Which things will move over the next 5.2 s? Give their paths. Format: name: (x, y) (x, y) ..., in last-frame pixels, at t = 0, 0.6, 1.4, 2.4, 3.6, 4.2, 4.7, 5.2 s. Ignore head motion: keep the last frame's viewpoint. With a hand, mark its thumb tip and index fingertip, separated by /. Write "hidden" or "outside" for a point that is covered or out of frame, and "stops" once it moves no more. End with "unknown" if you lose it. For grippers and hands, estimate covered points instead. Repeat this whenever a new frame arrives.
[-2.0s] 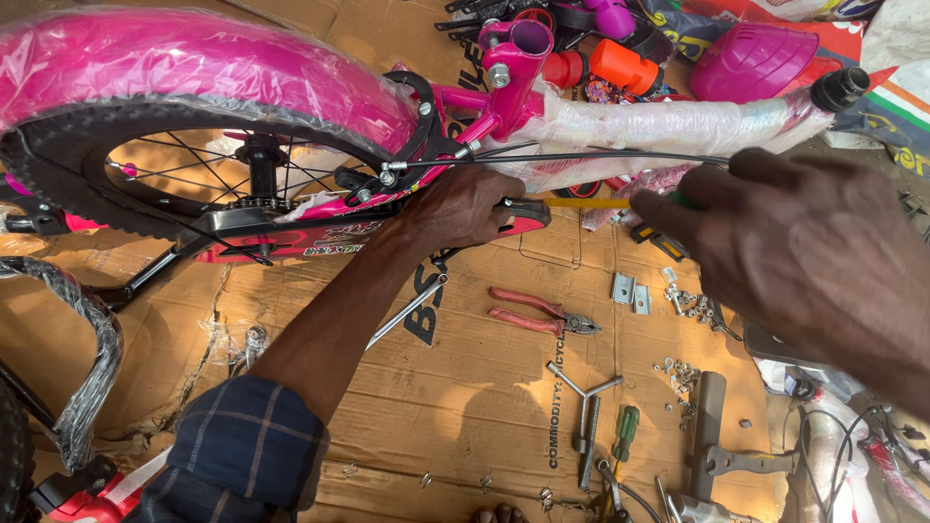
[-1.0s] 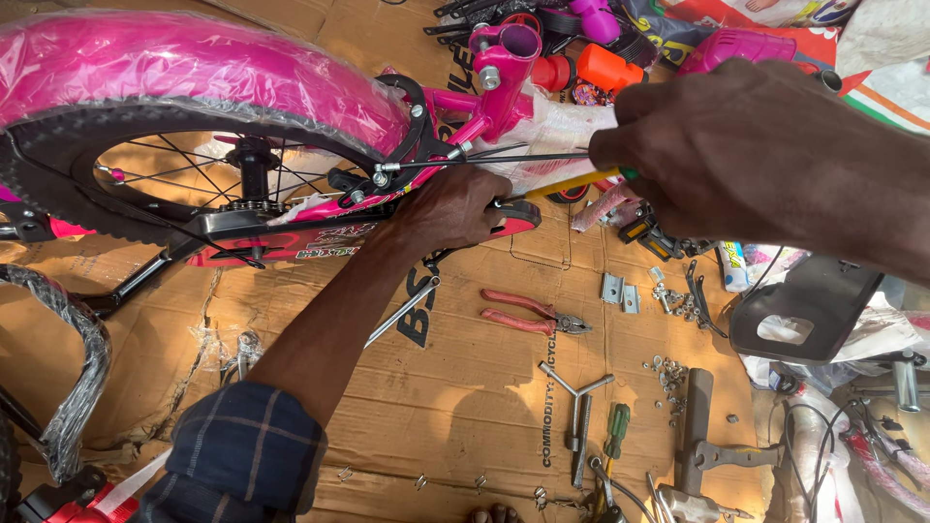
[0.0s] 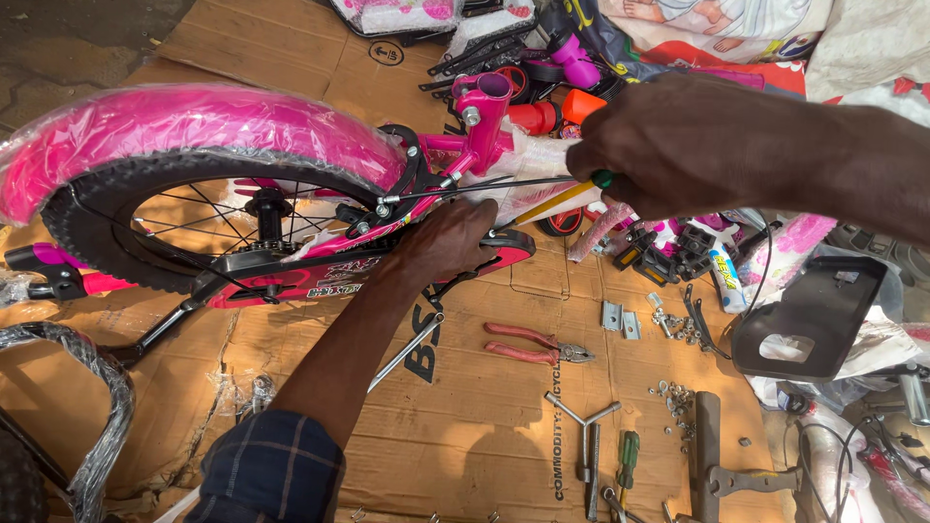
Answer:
long screwdriver with yellow shaft and green handle: (577, 190) (575, 194) (592, 201) (599, 200) (601, 201) (605, 212) stops
left hand: (489, 251)/(483, 223) (494, 249)/(489, 235) (486, 252)/(483, 237) (491, 257)/(487, 238) stops
right hand: (608, 183)/(590, 174) (630, 182)/(625, 170) (647, 203)/(629, 194) (641, 195)/(628, 195) (619, 190)/(646, 204) (633, 202)/(647, 213) (671, 225)/(671, 194) (648, 240)/(622, 212)

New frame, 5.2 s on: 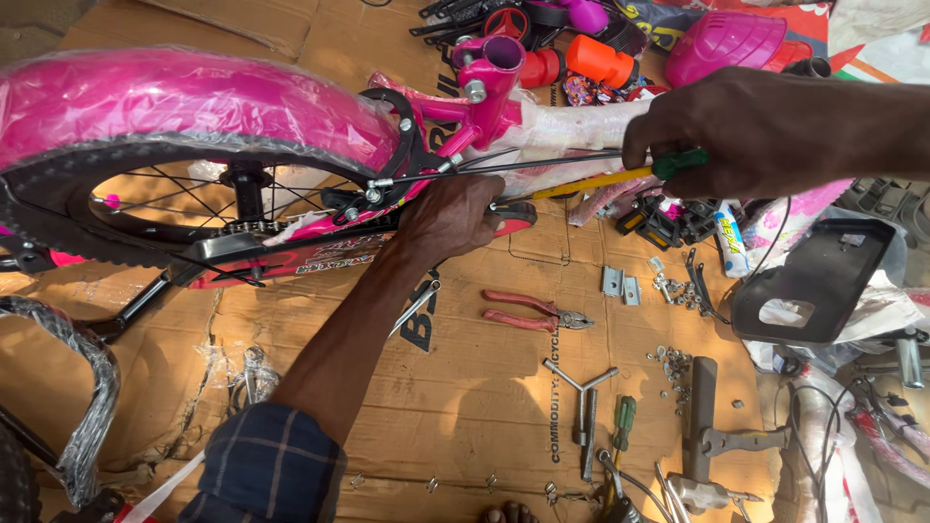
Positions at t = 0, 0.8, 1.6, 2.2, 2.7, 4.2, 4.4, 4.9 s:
long screwdriver with yellow shaft and green handle: (618, 177) (600, 290) (523, 371) stops
red-handled pliers: (543, 314) (543, 314) (543, 314) (543, 314) (543, 314) (543, 314) (543, 314) (517, 332)
left hand: (497, 226)/(486, 206) (482, 225)/(474, 197) (459, 245)/(467, 214) (457, 240)/(469, 211) (464, 244)/(474, 210) (458, 246)/(465, 220) (457, 247)/(463, 220) (466, 237)/(457, 224)
right hand: (657, 203)/(631, 173) (624, 307)/(615, 301) (481, 238)/(492, 208) (488, 220)/(488, 202) (511, 224)/(509, 207) (494, 237)/(501, 211) (505, 257)/(522, 218) (498, 356)/(504, 338)

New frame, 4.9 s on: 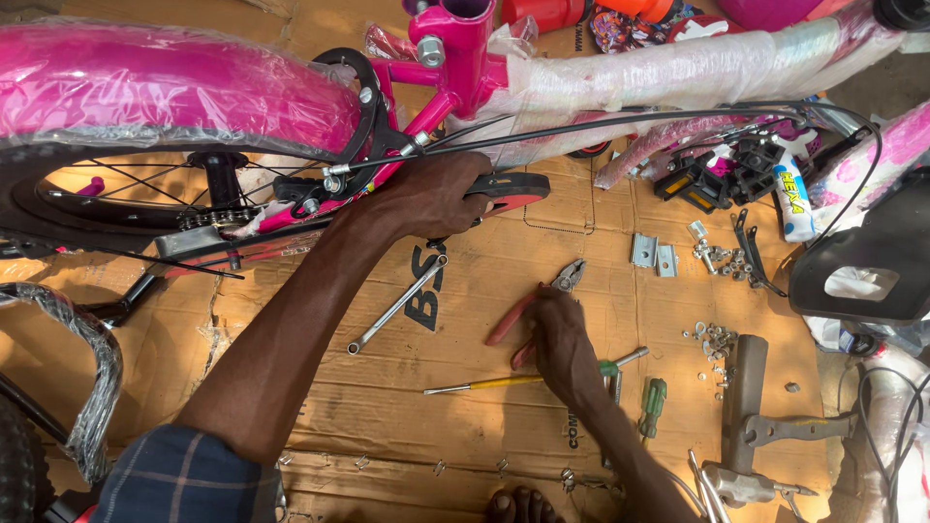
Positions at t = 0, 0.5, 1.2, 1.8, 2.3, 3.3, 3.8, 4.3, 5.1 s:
red-handled pliers: (538, 308) (546, 283) (538, 249) (545, 241) (547, 303) stops
left hand: (486, 208)/(477, 194) (485, 201)/(477, 178) (492, 200)/(487, 177) (490, 206)/(485, 182) (475, 209)/(473, 199) (475, 206)/(479, 199) (498, 205)/(509, 177) stops
right hand: (524, 331)/(530, 312) (523, 305)/(554, 271) (550, 274)/(537, 232) (557, 276)/(546, 239) (569, 247)/(569, 228) (539, 199)/(534, 183) (525, 181)/(522, 170) stops

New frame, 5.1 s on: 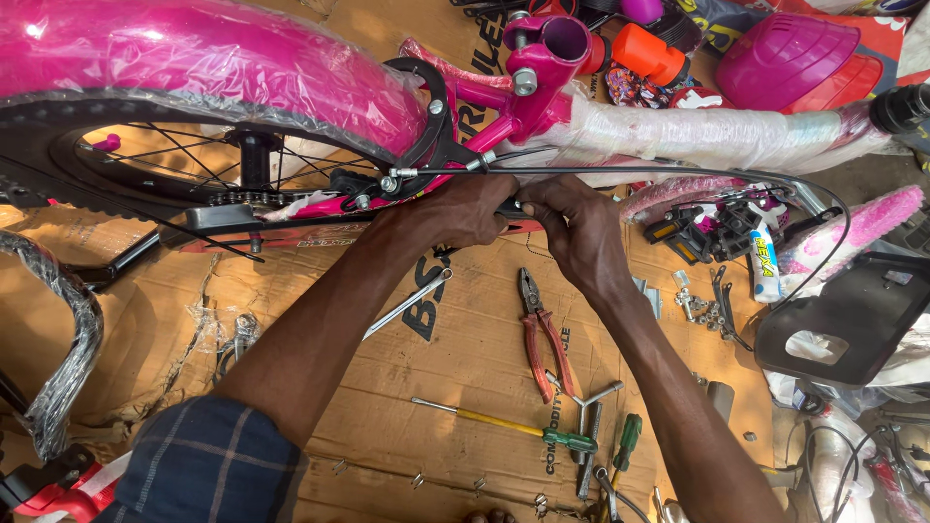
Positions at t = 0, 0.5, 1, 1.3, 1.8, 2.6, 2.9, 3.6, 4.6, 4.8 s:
long screwdriver with yellow shaft and green handle: (516, 427) (516, 427) (516, 427) (501, 418) (505, 391) (715, 166) (704, 154) (786, 98) hidden hidden
left hand: (497, 226)/(501, 205) (497, 225)/(502, 205) (504, 216)/(505, 200) (503, 214)/(497, 197) (500, 204)/(482, 196) (497, 208)/(499, 184) (499, 209)/(523, 180) (500, 204)/(514, 179) stops
right hand: (528, 209)/(523, 193) (539, 207)/(525, 192) (517, 216)/(524, 204) (518, 417)/(516, 393) (527, 437)/(517, 387) (723, 173)/(710, 149) (718, 153)/(710, 128) (688, 39)/outside (694, 11)/outside outside

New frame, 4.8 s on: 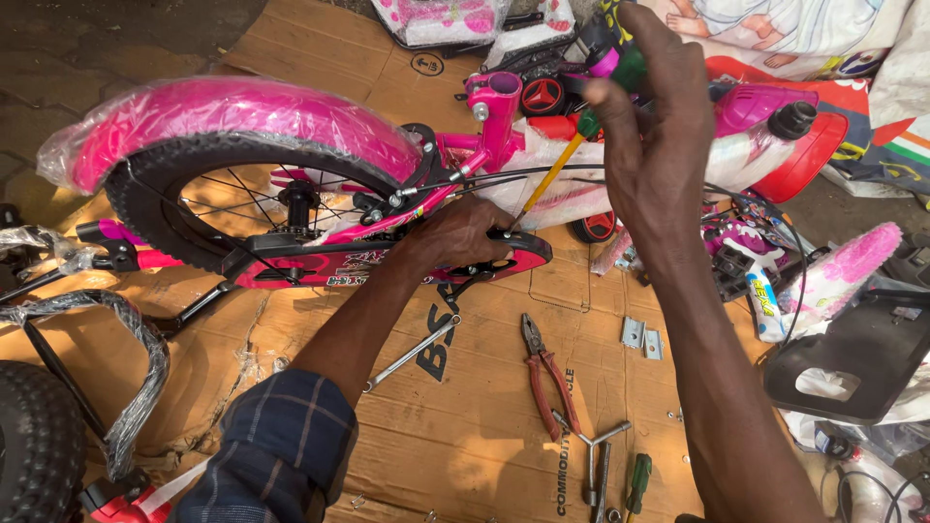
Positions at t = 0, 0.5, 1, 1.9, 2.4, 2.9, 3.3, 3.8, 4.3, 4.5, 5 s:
long screwdriver with yellow shaft and green handle: (568, 151) (572, 159) (567, 160) (593, 166) (597, 172) (609, 180) (589, 174) (607, 183) (599, 185) (604, 161) (581, 173)
left hand: (504, 257)/(513, 236) (505, 255)/(512, 235) (507, 254)/(517, 235) (508, 256)/(520, 237) (514, 259)/(527, 242) (523, 267)/(531, 250) (524, 266)/(532, 246) (509, 268)/(519, 252) (511, 265)/(515, 247) (510, 263)/(521, 242) (512, 262)/(521, 237)
right hand: (583, 85)/(632, 13) (619, 110)/(653, 39) (569, 109)/(615, 48) (650, 96)/(699, 51) (654, 174)/(650, 131) (663, 168)/(680, 148) (671, 170)/(626, 160) (636, 221)/(617, 180) (634, 179)/(623, 172) (638, 169)/(612, 147) (652, 169)/(607, 156)

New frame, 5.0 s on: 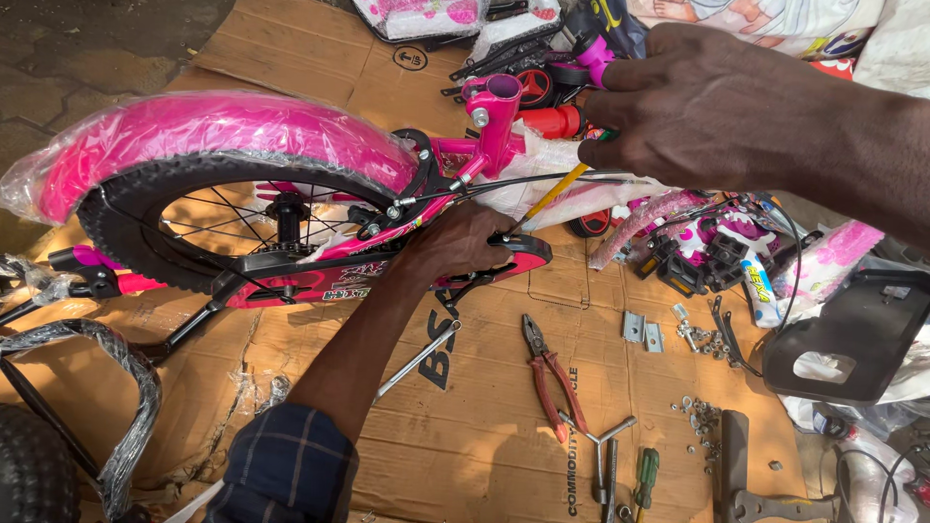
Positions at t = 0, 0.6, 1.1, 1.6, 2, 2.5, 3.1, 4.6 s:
long screwdriver with yellow shaft and green handle: (575, 173) (570, 186) (577, 176) (575, 184) (571, 165) (566, 192) (561, 200) (570, 187)
right hand: (641, 162)/(595, 150) (634, 189)/(634, 162) (619, 171)/(625, 161) (609, 190)/(608, 170) outside (545, 426)/(560, 424) (628, 205)/(654, 186) outside

